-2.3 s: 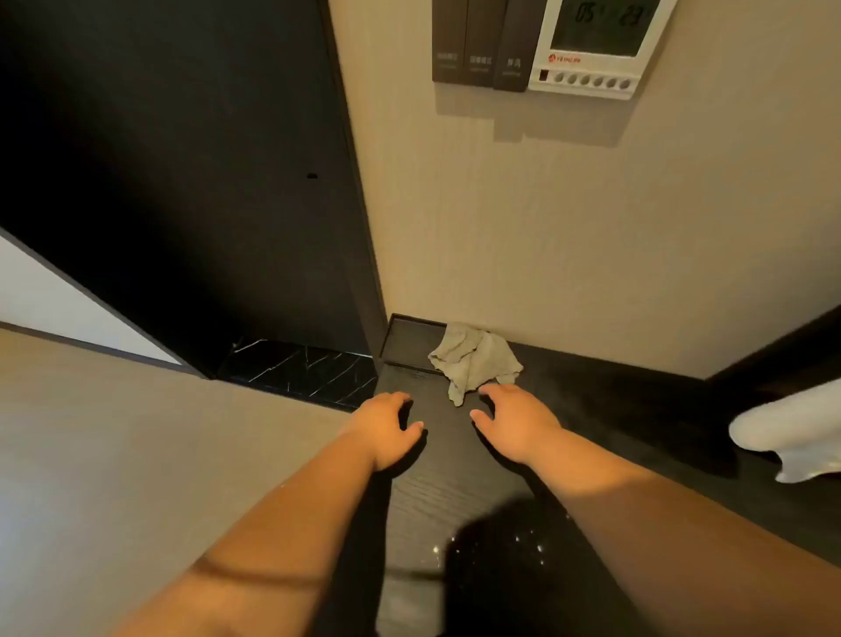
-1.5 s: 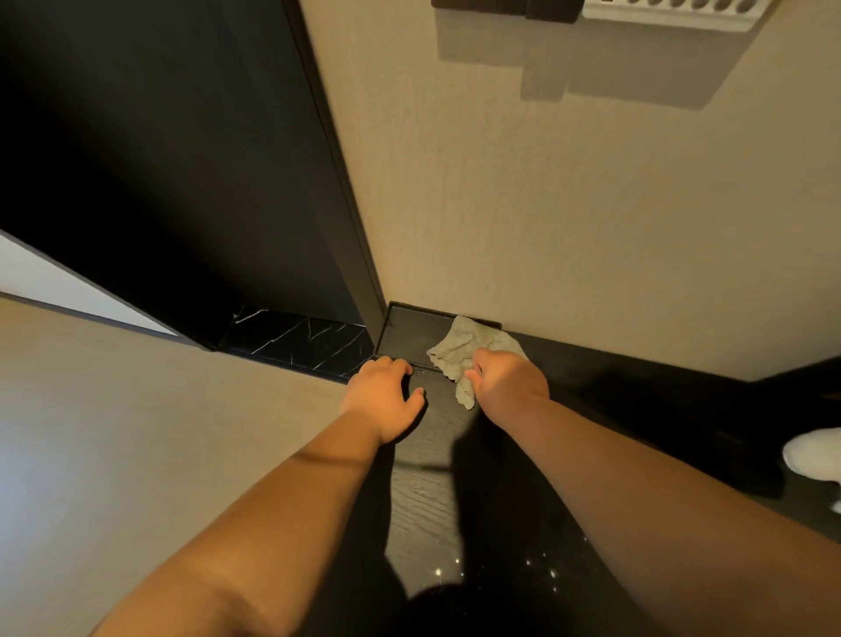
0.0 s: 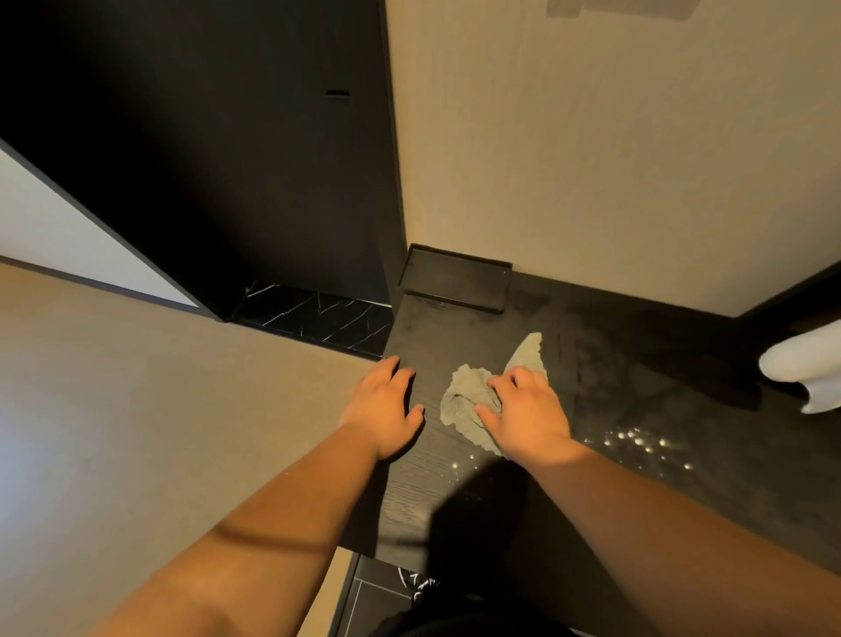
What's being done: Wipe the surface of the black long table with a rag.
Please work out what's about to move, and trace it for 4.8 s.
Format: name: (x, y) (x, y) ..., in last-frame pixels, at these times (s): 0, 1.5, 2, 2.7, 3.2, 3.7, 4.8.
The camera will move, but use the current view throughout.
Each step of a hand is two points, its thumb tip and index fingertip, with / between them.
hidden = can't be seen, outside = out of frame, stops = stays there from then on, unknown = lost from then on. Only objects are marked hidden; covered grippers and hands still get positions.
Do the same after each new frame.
gray rag with scalloped edges: (489, 394) (490, 378) (500, 367) (489, 355) (473, 354) (460, 346) (457, 362)
left hand: (423, 402)/(410, 362) (422, 382)/(400, 340) (421, 383)/(402, 341) (420, 384)/(395, 341) (421, 384)/(392, 339) (422, 386)/(392, 341) (416, 391)/(385, 343)
right hand: (478, 404)/(491, 381) (459, 395)/(454, 355) (480, 381)/(471, 339) (463, 369)/(464, 325) (444, 377)/(439, 329) (432, 358)/(424, 322) (432, 374)/(414, 338)

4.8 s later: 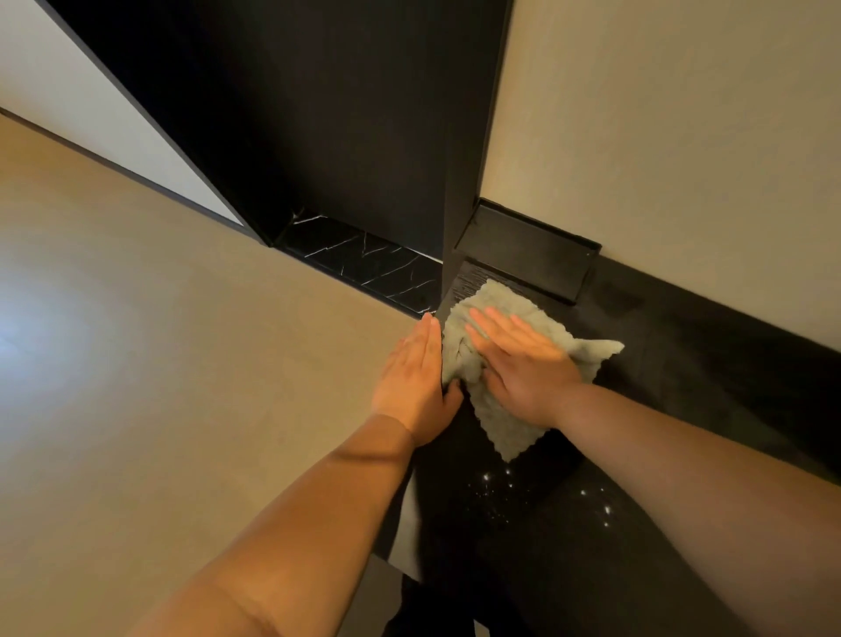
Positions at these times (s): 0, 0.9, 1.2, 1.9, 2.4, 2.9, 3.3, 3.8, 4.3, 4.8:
gray rag with scalloped edges: (515, 360) (491, 332) (484, 351) (537, 357) (555, 371) (500, 353) (487, 382) (477, 375) (481, 372) (529, 374)
left hand: (458, 380)/(432, 317) (430, 432)/(409, 367) (430, 432)/(408, 366) (429, 425)/(407, 363) (429, 427)/(409, 367) (429, 425)/(408, 364) (432, 426)/(409, 366) (430, 425)/(399, 366) stops
right hand: (481, 366)/(467, 318) (447, 336)/(455, 285) (443, 365)/(441, 307) (496, 347)/(521, 300) (531, 364)/(539, 315) (452, 351)/(467, 304) (445, 395)/(440, 339) (439, 384)/(426, 339) (439, 381)/(427, 334) (487, 378)/(491, 327)

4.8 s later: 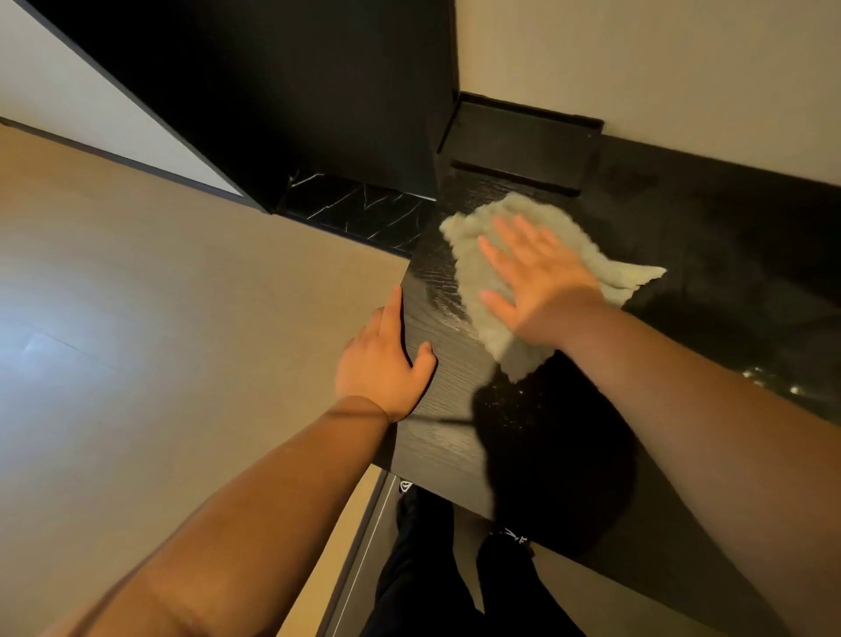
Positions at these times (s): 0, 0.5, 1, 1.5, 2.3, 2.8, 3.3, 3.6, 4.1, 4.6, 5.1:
gray rag with scalloped edges: (530, 276) (562, 274) (569, 302) (540, 390) (535, 395) (527, 397) (538, 419) (518, 453) (484, 418) (475, 372) (462, 341)
left hand: (426, 338)/(395, 283) (424, 339)/(394, 282) (425, 339)/(398, 280) (425, 339)/(391, 283) (423, 393)/(397, 327) (424, 393)/(398, 326) (423, 394)/(397, 325) (422, 394)/(396, 327) (422, 389)/(398, 329) (424, 387)/(383, 326) (426, 387)/(374, 324)
right hand: (483, 285)/(485, 232) (518, 272)/(515, 226) (528, 300)/(523, 253) (500, 383)/(499, 334) (479, 389)/(505, 332) (471, 386)/(503, 332) (483, 411)/(514, 352) (451, 468)/(489, 403) (429, 439)/(445, 373) (425, 390)/(425, 321) (412, 370)/(407, 306)

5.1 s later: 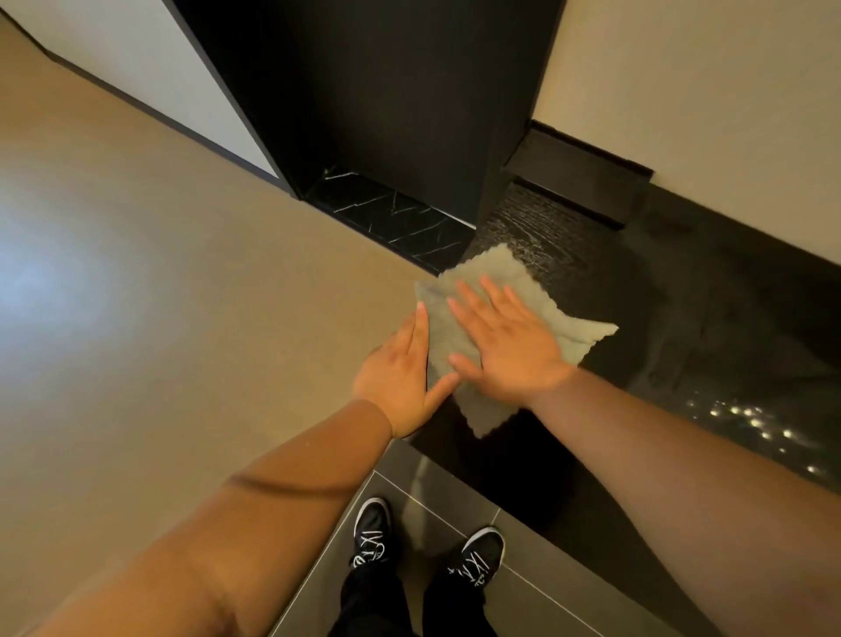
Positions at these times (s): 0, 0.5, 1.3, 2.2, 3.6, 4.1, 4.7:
gray rag with scalloped edges: (501, 335) (498, 338) (544, 339) (530, 435) (531, 453) (481, 435) (448, 397)
left hand: (461, 370)/(420, 304) (461, 369)/(425, 308) (456, 369)/(423, 307) (447, 367)/(424, 310) (488, 307)/(529, 276) (527, 288)/(566, 270) (522, 293)/(565, 275)
right hand: (450, 352)/(454, 294) (451, 355)/(448, 300) (496, 332)/(514, 287) (478, 426)/(511, 380) (497, 408)/(558, 405) (456, 393)/(515, 406) (438, 360)/(489, 364)

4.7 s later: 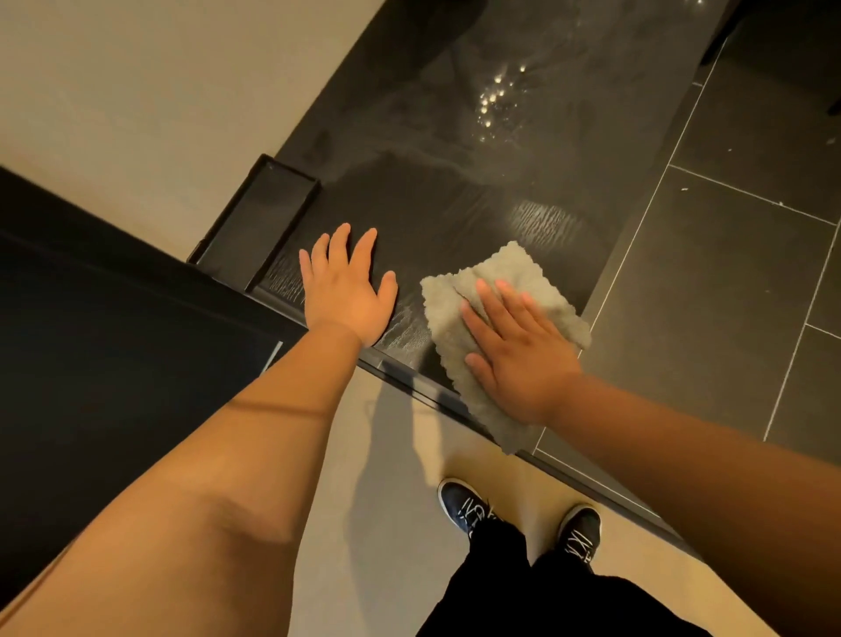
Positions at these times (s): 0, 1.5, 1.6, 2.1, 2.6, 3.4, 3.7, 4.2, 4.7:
gray rag with scalloped edges: (503, 338) (524, 300) (536, 283) (563, 247) (583, 201) (571, 213) (592, 153) (573, 167) (545, 186)
left hand: (388, 271)/(368, 234) (382, 265)/(366, 230) (380, 264)/(365, 228) (457, 294)/(403, 281) (470, 284)/(406, 279) stops
right hand: (467, 349)/(464, 301) (491, 330)/(479, 281) (500, 304)/(499, 257) (546, 289)/(527, 247) (562, 233)/(546, 195) (543, 247)/(514, 211) (558, 184)/(541, 150) (548, 201)/(519, 167) (531, 215)/(491, 187)

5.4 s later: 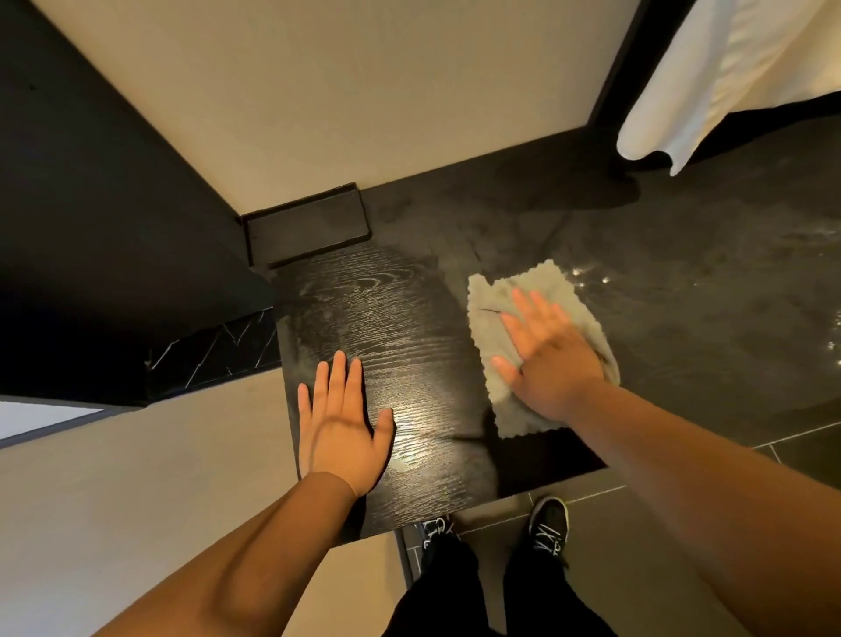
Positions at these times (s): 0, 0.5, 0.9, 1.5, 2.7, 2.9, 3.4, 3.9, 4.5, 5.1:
gray rag with scalloped edges: (540, 347) (544, 306) (494, 309) (476, 267) (435, 225) (443, 257) (433, 231) (446, 255) (479, 298) (510, 321)
left hand: (384, 405)/(353, 360) (411, 337)/(380, 300) stops
right hand: (497, 354)/(510, 315) (500, 316)/(506, 283) (457, 334)/(446, 293) (433, 285)/(431, 250) (391, 241)/(390, 210) (408, 282)/(402, 258) (403, 246)/(393, 222) (416, 278)/(407, 252) (456, 328)/(445, 299) (487, 351)/(470, 314)

